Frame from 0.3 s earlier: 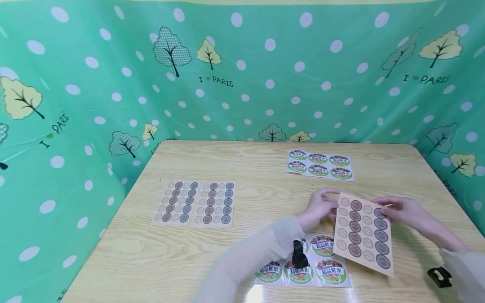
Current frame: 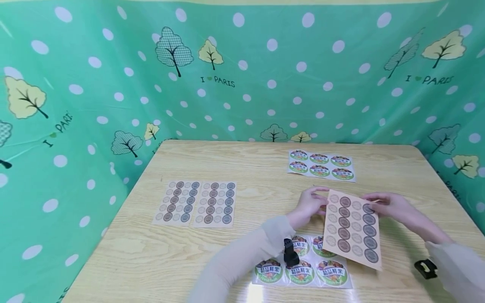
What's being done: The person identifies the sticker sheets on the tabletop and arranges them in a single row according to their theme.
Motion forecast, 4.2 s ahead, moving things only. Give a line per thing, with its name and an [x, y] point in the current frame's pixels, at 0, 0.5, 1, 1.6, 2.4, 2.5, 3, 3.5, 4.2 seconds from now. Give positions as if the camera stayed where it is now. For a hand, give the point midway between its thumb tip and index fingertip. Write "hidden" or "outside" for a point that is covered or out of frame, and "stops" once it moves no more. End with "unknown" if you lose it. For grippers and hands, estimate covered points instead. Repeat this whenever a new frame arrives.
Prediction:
brown round-sticker sheet: [352, 229] [330, 221] [314, 214] [295, 207] [272, 203] [270, 203] [261, 203] [258, 203] [255, 203]
left hand: [328, 198] [309, 192] [293, 188] [274, 183] [253, 181] [251, 180] [243, 180] [238, 182] [235, 184]
right hand: [365, 202] [344, 195] [326, 190] [306, 184] [284, 181] [282, 181] [272, 180] [268, 181] [264, 183]

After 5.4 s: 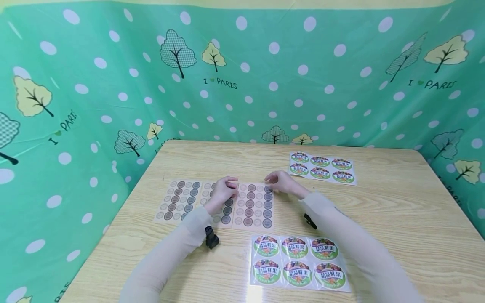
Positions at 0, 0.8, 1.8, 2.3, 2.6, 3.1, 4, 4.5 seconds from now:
left hand: [234, 187] [242, 201] [253, 224] [254, 233] [255, 238] [256, 242] [259, 246] [259, 248]
right hand: [265, 185] [283, 192] [305, 218] [317, 234] [321, 239] [325, 245] [326, 251] [327, 251]

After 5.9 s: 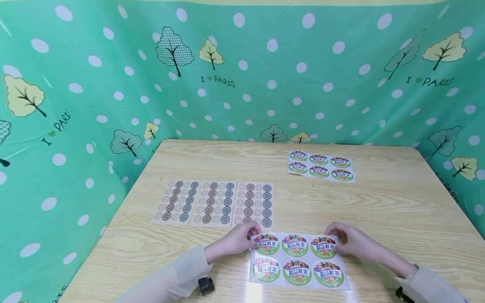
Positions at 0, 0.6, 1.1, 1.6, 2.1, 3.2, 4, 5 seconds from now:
colorful fruit sticker sheet: [296, 259] [296, 259] [300, 254] [305, 241] [310, 230] [314, 219] stops
left hand: [257, 244] [257, 242] [261, 237] [266, 224] [271, 211] [278, 201] stops
right hand: [328, 245] [328, 240] [332, 235] [339, 224] [345, 214] [349, 204] stops

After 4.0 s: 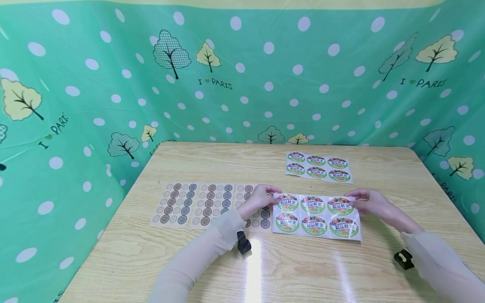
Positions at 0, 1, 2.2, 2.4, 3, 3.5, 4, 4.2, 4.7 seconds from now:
left hand: [278, 199] [278, 200] [278, 201] [278, 201] [278, 201] [279, 194] [280, 185] [282, 181] [287, 175]
right hand: [347, 201] [345, 202] [343, 204] [343, 204] [343, 205] [345, 198] [348, 187] [348, 183] [349, 173]

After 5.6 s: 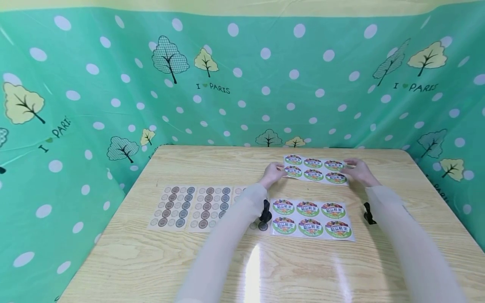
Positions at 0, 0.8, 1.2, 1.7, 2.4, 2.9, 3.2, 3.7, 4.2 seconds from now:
colorful fruit sticker sheet: [314, 169] [314, 170] [313, 170] [314, 170] [314, 169] [315, 169] [317, 170] [326, 174] [337, 179]
left hand: [284, 170] [283, 170] [284, 171] [285, 174] [284, 175] [286, 172] [287, 171] [294, 176] [303, 185]
right hand: [343, 166] [343, 165] [342, 166] [340, 167] [340, 166] [345, 167] [349, 168] [360, 171] [372, 174]

